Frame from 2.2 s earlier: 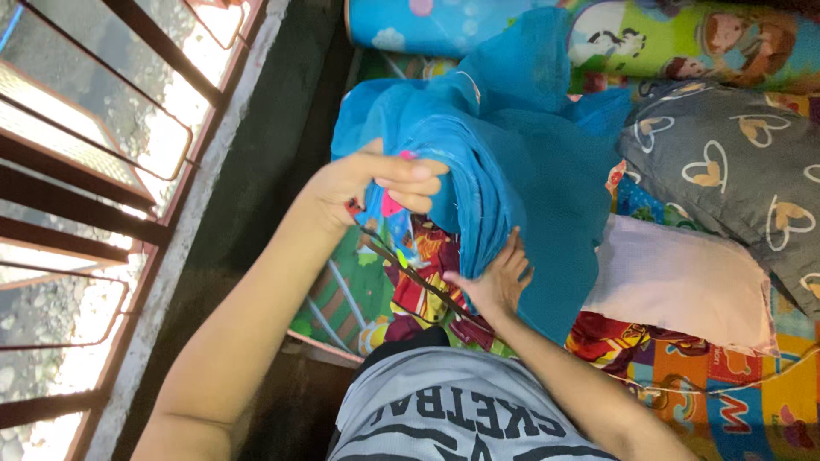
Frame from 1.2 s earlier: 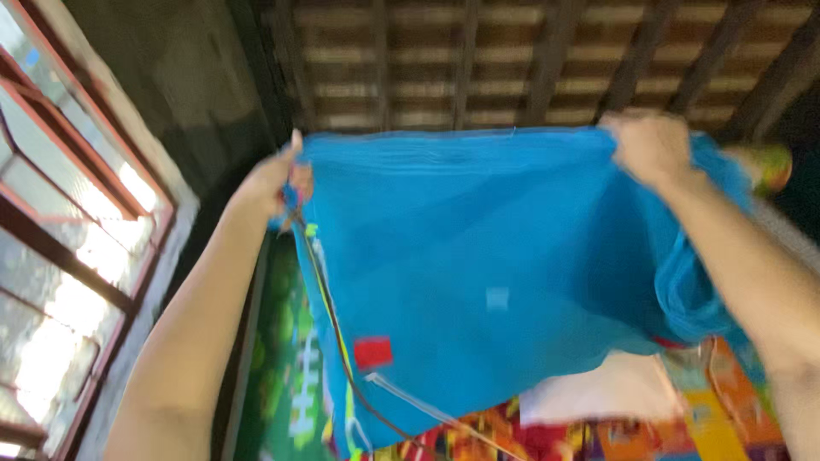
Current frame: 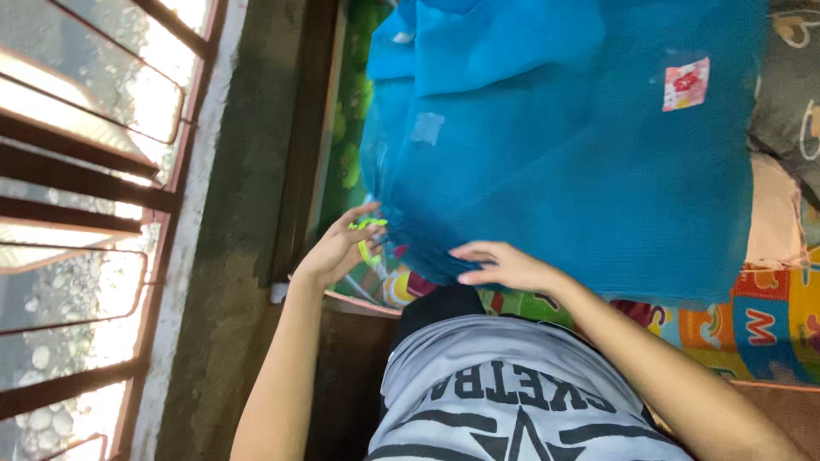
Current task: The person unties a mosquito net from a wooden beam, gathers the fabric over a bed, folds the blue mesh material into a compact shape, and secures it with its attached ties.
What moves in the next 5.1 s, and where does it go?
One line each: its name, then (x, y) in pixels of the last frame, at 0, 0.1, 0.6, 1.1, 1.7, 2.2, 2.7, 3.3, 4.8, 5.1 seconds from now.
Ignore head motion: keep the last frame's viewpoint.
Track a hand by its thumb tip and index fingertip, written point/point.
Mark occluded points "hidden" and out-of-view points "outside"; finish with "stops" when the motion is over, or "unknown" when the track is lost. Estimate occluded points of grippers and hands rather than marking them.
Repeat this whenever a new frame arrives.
blue mosquito net with attached ties: (564, 147) (560, 154) (555, 153) (585, 155) (576, 142) (563, 141) (547, 136) stops
left hand: (369, 231)/(375, 212) (386, 225)/(396, 209) (399, 189)/(409, 175) (412, 190)/(435, 181) (282, 98)/(290, 72) (351, 127)/(350, 111) (334, 141)/(326, 128) (504, 255)/(484, 185) (308, 129)/(273, 118) (429, 214)/(415, 196)
right hand: (468, 281)/(459, 255) (427, 275)/(419, 238) (424, 226)/(416, 228) (451, 274)/(445, 222) (544, 307)/(552, 305) (693, 287)/(721, 244) (490, 235)/(494, 230) (542, 233)/(530, 214) (483, 165)/(476, 154) (545, 181)/(539, 172)

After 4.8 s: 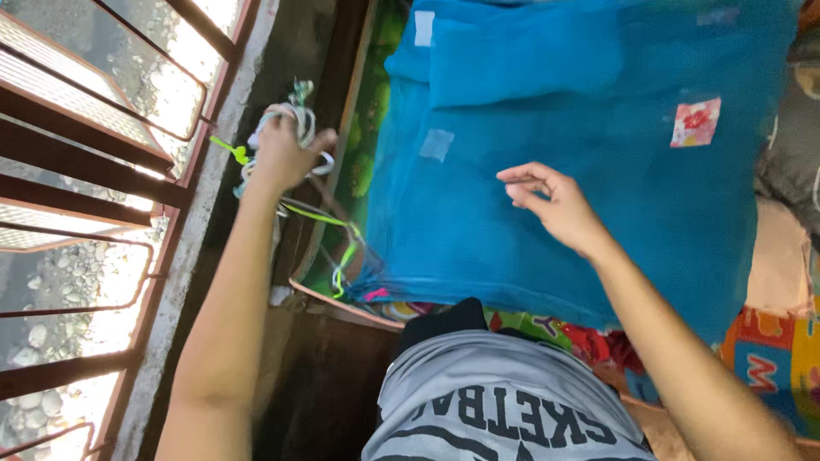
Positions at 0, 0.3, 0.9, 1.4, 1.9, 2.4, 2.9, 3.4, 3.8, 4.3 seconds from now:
blue mosquito net with attached ties: (570, 154) (570, 154) (581, 157) (507, 165) (454, 183) (479, 141) (433, 156) outside (595, 86) (524, 173)
left hand: (331, 135)/(296, 120) (445, 228)/(431, 208) (502, 304)/(508, 238) (507, 308)/(497, 304) (446, 283)/(458, 280) (436, 246)/(451, 243) (313, 70)/(363, 76) outside outside (448, 179)/(434, 111)
right hand: (510, 190)/(503, 177) (570, 209)/(564, 198) (698, 327)/(763, 328) (416, 242)/(429, 202) (507, 260)/(524, 249) (494, 261)/(486, 264) (571, 136)/(541, 140) outside (699, 223)/(693, 216) (600, 319)/(601, 318)

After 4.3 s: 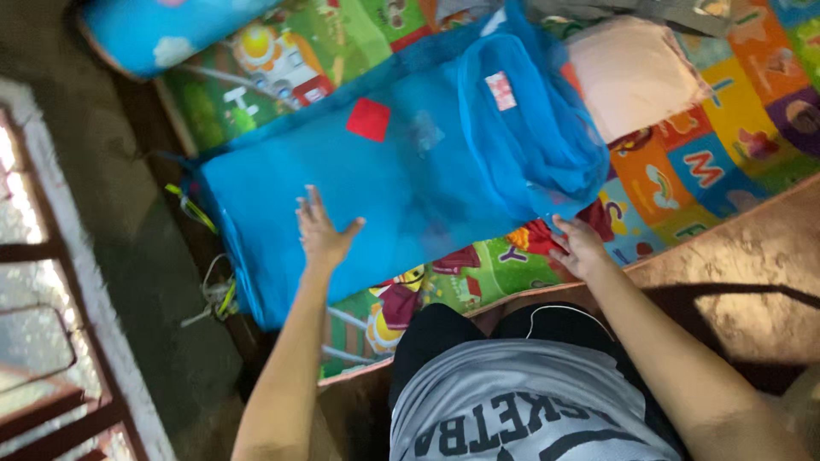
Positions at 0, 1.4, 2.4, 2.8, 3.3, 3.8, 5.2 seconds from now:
blue mosquito net with attached ties: (410, 173) (507, 118) (500, 116) (495, 109) (479, 130) (398, 164) (380, 234)
left hand: (363, 225)/(308, 191) (586, 156)/(597, 164) (575, 140)/(580, 143) (656, 67)/(625, 65) (574, 148)/(559, 126) (439, 236)/(405, 246) (431, 344)/(437, 338)
right hand: (554, 221)/(556, 216) (677, 159)/(663, 155) (691, 113)/(691, 114) (725, 104)/(725, 99) (629, 119)/(618, 123) (483, 230)/(449, 209) (440, 223)/(415, 229)

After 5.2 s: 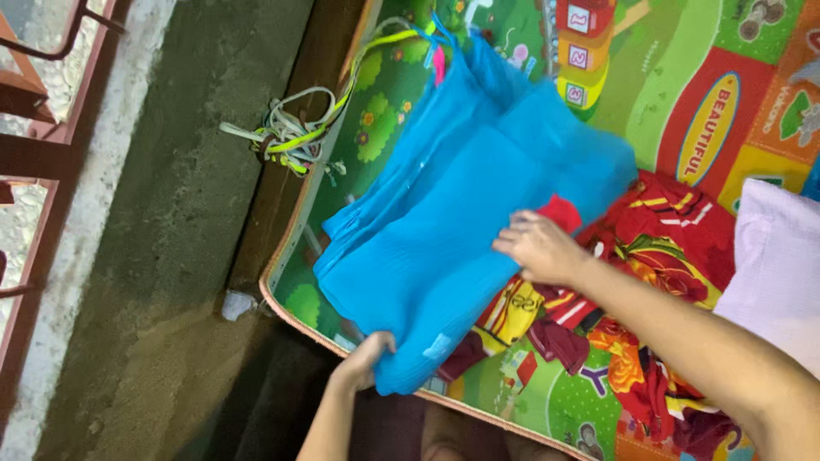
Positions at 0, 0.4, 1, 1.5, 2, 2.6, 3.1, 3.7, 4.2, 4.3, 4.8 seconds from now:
blue mosquito net with attached ties: (461, 211) (594, 120) (659, 236) (609, 258) (612, 277) (616, 273) (616, 256) (639, 245) outside outside hidden
left hand: (392, 340)/(400, 338) (489, 142)/(452, 87) (539, 306)/(580, 247) (530, 283)/(539, 249) (523, 255)/(493, 249) (555, 289)/(555, 261) (591, 279)/(635, 248) (623, 253)/(590, 217) outside outside unknown
right hand: (524, 267)/(496, 244) (697, 77)/(717, 52) (616, 305)/(621, 284) (625, 349)/(624, 323) (580, 337)/(614, 291) (576, 316)/(617, 275) (598, 262)/(604, 253) (619, 270)/(642, 246) outside outside unknown

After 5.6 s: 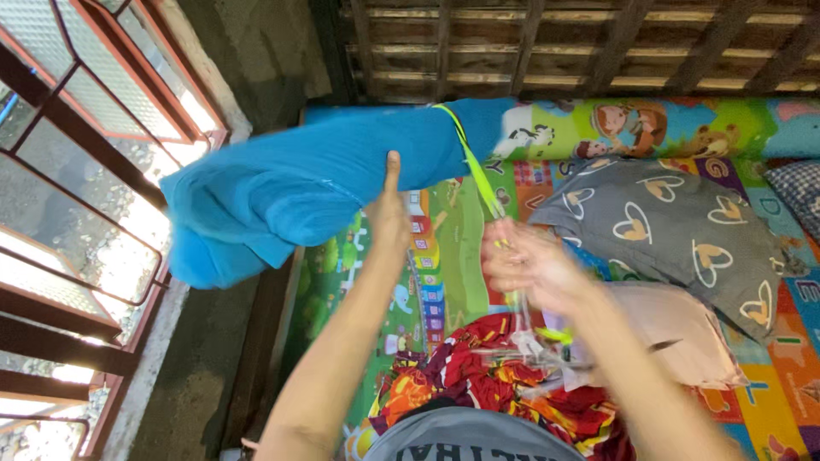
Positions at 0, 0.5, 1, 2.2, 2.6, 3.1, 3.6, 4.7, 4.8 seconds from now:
blue mosquito net with attached ties: (340, 173) (428, 266) (400, 246) (400, 175) (412, 186) (447, 214) (442, 242) (386, 259) (389, 240)
left hand: (394, 155)/(383, 151) (427, 195)/(438, 206) (411, 282)/(425, 234) (403, 184)/(419, 185) (410, 202)/(418, 197) (396, 217)/(420, 212) (399, 220)/(417, 217) (397, 232)/(381, 222) (406, 250)/(389, 222)
right hand: (505, 229)/(500, 244) (546, 254)/(548, 266) (621, 217)/(616, 232) (546, 329)/(539, 328) (540, 330)/(563, 297) (496, 327)/(498, 346) (564, 241)/(564, 247) (552, 258)/(546, 266) (559, 226)/(561, 245)

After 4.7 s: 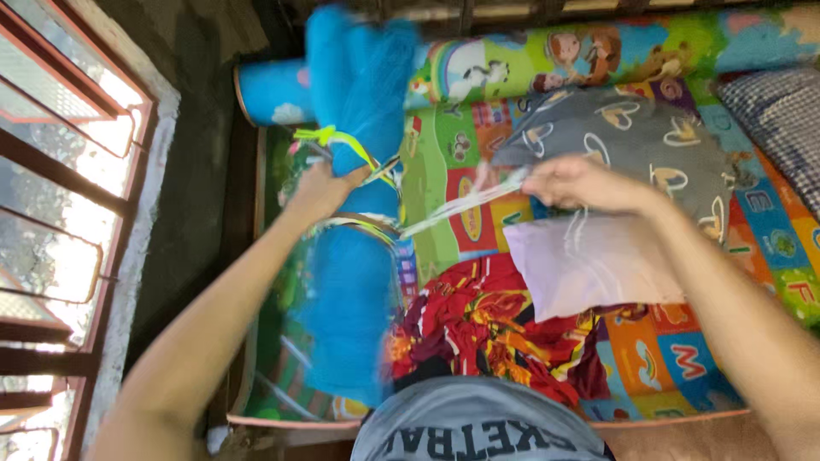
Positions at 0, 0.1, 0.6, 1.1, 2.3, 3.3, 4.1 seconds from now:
blue mosquito net with attached ties: (359, 205) (358, 183) (445, 241) (449, 195) (328, 278) outside (671, 416)
left hand: (367, 174)/(348, 165) (378, 192)/(356, 163) (407, 244)/(418, 207) (434, 195)/(422, 171) (340, 291)/(292, 270) outside outside
right hand: (535, 180)/(529, 190) (540, 145)/(544, 165) (526, 232)/(523, 241) (500, 214)/(491, 220) (336, 278)/(357, 237) outside (680, 388)/(667, 398)

